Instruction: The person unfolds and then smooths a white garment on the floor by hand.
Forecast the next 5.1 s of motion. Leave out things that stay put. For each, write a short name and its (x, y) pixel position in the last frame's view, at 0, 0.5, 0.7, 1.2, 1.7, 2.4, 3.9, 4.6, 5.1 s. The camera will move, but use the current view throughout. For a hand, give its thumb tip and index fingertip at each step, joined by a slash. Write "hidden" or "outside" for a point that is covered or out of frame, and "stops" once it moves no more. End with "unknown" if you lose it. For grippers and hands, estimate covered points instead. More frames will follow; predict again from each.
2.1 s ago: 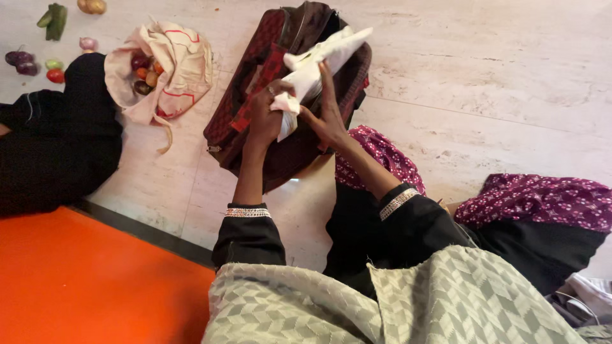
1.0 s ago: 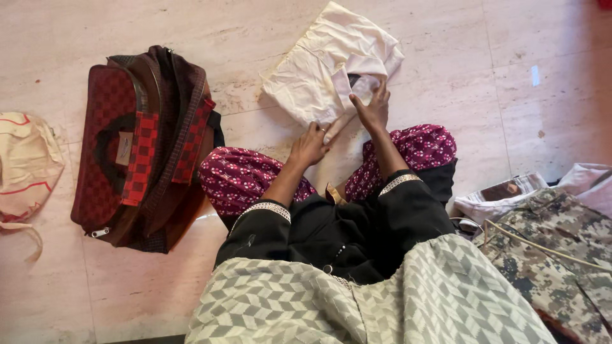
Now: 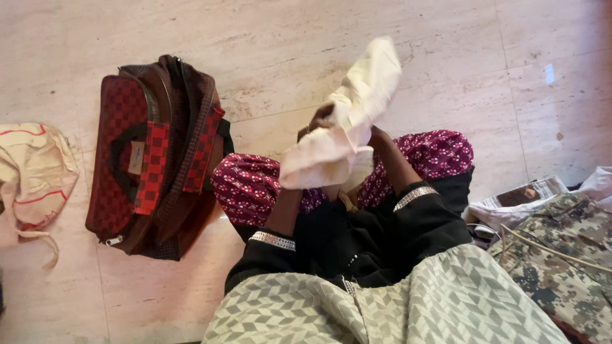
white collared shirt: (346, 119) (332, 47) (336, 63) (333, 75) (329, 68) (307, 75) (301, 77) (313, 70) (317, 76)
left hand: (325, 141)/(301, 122) (314, 121)/(294, 89) (305, 144)/(299, 112) (339, 140)/(335, 122) (327, 130)/(328, 126) (319, 134)/(315, 132) (330, 144)/(324, 127) (323, 135)/(318, 125) (328, 140)/(322, 132)
right hand: (353, 118)/(359, 113) (383, 75)/(353, 74) (378, 90)/(381, 86) (357, 129)/(369, 112) (360, 97)/(386, 91) (339, 124)/(363, 101) (326, 143)/(324, 138) (325, 145)/(325, 127) (330, 142)/(331, 137)

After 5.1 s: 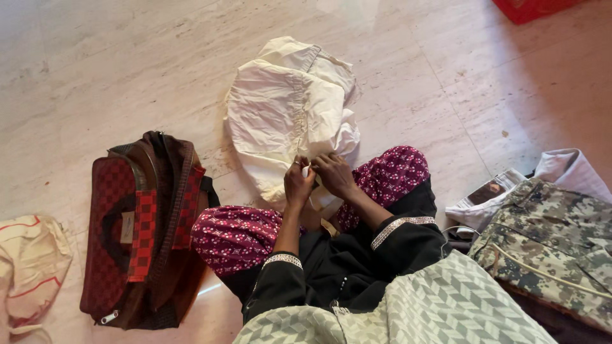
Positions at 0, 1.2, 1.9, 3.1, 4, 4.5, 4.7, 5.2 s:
left hand: (312, 167)/(305, 162) (306, 166)/(308, 164) (309, 168)/(308, 167) (299, 163)/(298, 162) (310, 172)/(306, 170) (314, 177)/(311, 174) (315, 178)/(310, 176) (312, 173)/(310, 171)

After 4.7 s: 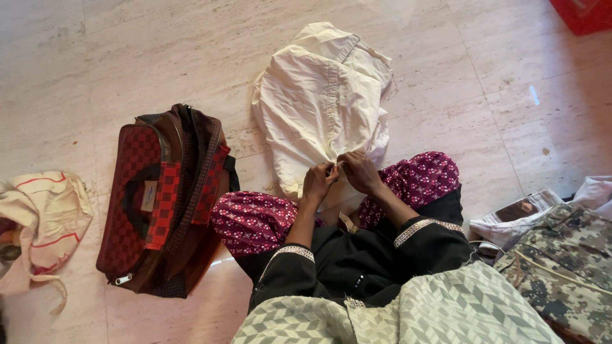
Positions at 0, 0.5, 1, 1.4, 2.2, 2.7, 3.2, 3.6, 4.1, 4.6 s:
left hand: (338, 170)/(333, 168) (336, 165)/(334, 163) (336, 168)/(332, 169) (334, 168)/(332, 162) (333, 166)/(331, 161) (282, 152)/(288, 154) (329, 162)/(326, 153) (325, 158)/(321, 158) (334, 163)/(330, 166) (334, 166)/(331, 163)
right hand: (340, 164)/(340, 161) (339, 167)/(339, 159) (340, 166)/(342, 163) (342, 166)/(342, 163) (339, 166)/(340, 163) (341, 162)/(348, 158) (329, 181)/(340, 175) (331, 184)/(343, 182) (340, 170)/(341, 161) (340, 169)/(342, 166)

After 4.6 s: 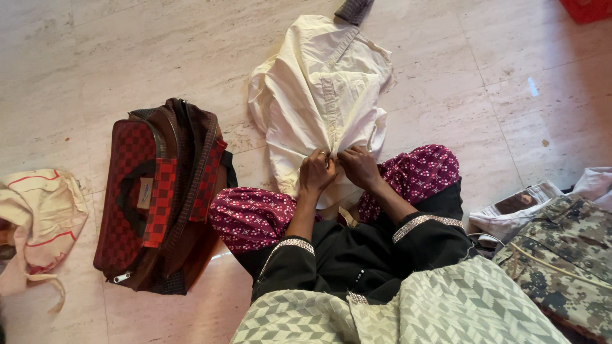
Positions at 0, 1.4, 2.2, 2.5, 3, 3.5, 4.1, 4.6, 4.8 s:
white collared shirt: (322, 96) (320, 98) (322, 97) (324, 98) (320, 98) (322, 96) (308, 72) (292, 85) (296, 86)
left hand: (332, 159)/(329, 156) (331, 155)/(331, 156) (332, 154)/(330, 155) (297, 143)/(302, 141) (332, 144)/(327, 129) (328, 146)/(324, 147) (316, 150)/(315, 144) (325, 150)/(325, 146) (326, 150)/(327, 144)
right hand: (338, 161)/(340, 158) (335, 158)/(337, 149) (337, 159)/(342, 155) (348, 152)/(349, 148) (341, 172)/(342, 167) (342, 149)/(347, 142) (345, 69)/(343, 50) (335, 155)/(340, 140) (329, 155)/(334, 145)

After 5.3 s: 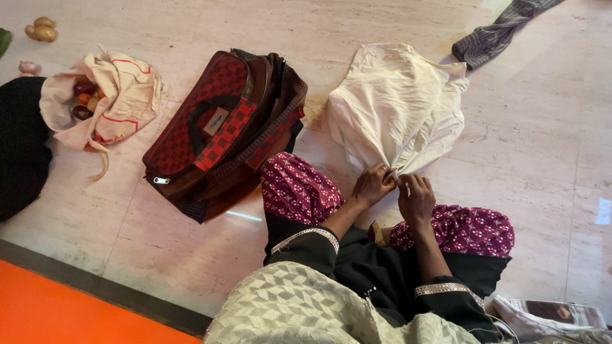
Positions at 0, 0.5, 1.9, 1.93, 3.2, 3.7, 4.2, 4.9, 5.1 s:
white collared shirt: (399, 107) (397, 108) (397, 108) (397, 108) (395, 108) (392, 112) (388, 118) (393, 123) (386, 123)
left hand: (396, 180)/(391, 172) (397, 185)/(398, 174) (399, 177)/(398, 170) (398, 177)/(397, 171) (393, 168)/(390, 154) (390, 169)/(386, 162) (392, 173)/(386, 168) (407, 207)/(413, 195) (403, 193)/(406, 186)
right hand: (399, 179)/(402, 179) (402, 182)/(405, 179) (400, 178)/(401, 173) (400, 178)/(401, 173) (407, 182)/(401, 183) (397, 185)/(395, 184) (387, 191)/(385, 188) (431, 174)/(406, 170) (419, 153)/(416, 143)

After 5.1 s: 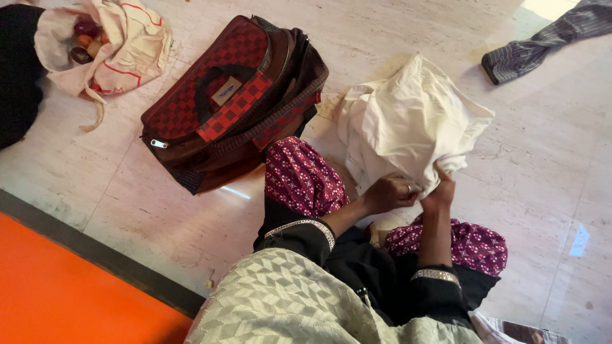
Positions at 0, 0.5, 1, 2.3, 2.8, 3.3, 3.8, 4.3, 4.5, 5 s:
white collared shirt: (411, 124) (440, 124) (431, 127) (435, 137) (439, 137) (440, 134) (437, 134) (439, 135) (435, 136) (433, 137)
left hand: (417, 198)/(420, 191) (415, 183)/(413, 171) (414, 183)/(413, 175) (410, 193)/(408, 186) (416, 191)/(410, 188) (410, 192)/(405, 188) (403, 186)/(399, 185) (418, 184)/(422, 172) (411, 178)/(414, 171) (406, 167)/(400, 167)
right hand: (437, 161)/(436, 149) (448, 178)/(452, 174) (409, 192)/(418, 180) (413, 194)/(417, 195) (419, 193)/(421, 190) (411, 192)/(415, 193) (416, 194)/(413, 191) (415, 202)/(413, 193) (418, 201)/(416, 195) (417, 201)/(416, 199)

